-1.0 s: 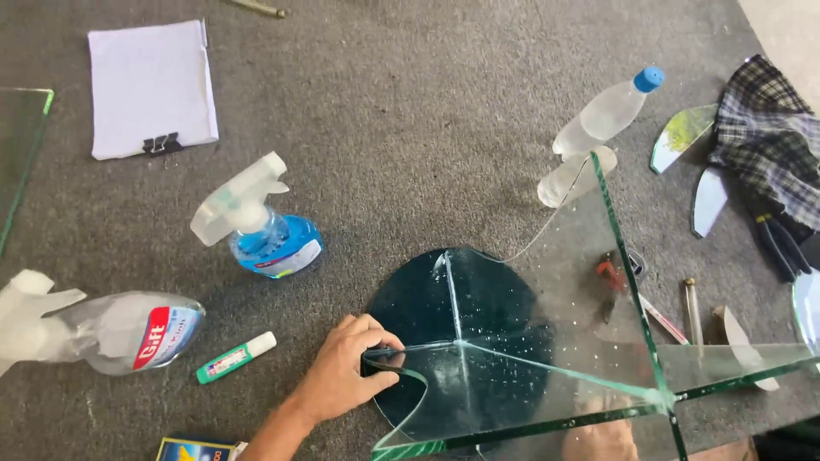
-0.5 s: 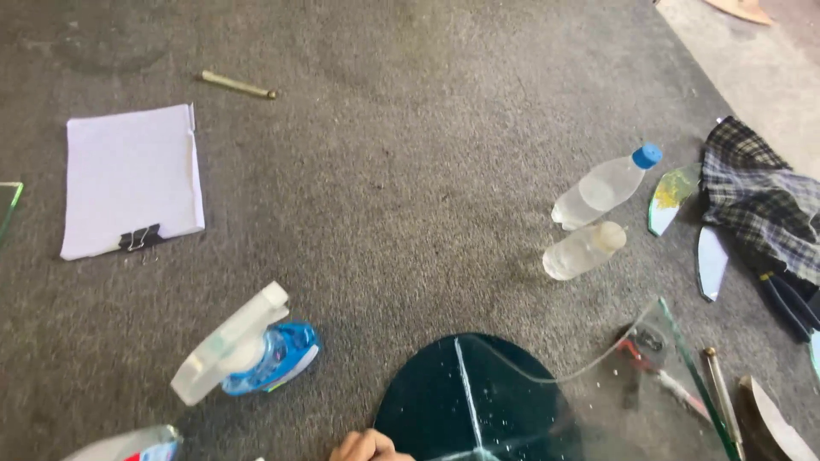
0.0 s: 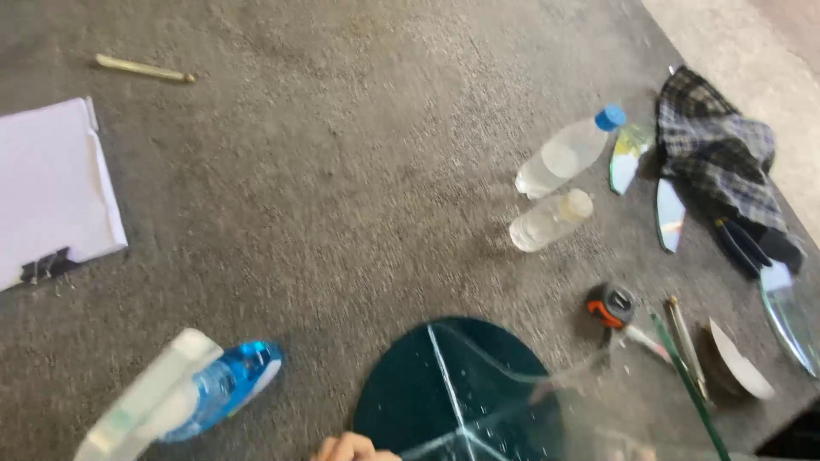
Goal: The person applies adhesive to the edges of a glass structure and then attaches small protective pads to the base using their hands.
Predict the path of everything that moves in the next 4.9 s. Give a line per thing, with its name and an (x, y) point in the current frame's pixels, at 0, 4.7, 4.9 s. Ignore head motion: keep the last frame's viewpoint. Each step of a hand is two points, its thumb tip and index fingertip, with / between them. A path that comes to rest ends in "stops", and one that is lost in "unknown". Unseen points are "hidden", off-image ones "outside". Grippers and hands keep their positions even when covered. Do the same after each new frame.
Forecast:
left hand: outside/(395, 441) (486, 428)/(436, 448) (491, 422)/(438, 448)
right hand: (578, 407)/(583, 414) (533, 390)/(525, 381) (544, 394)/(534, 381)

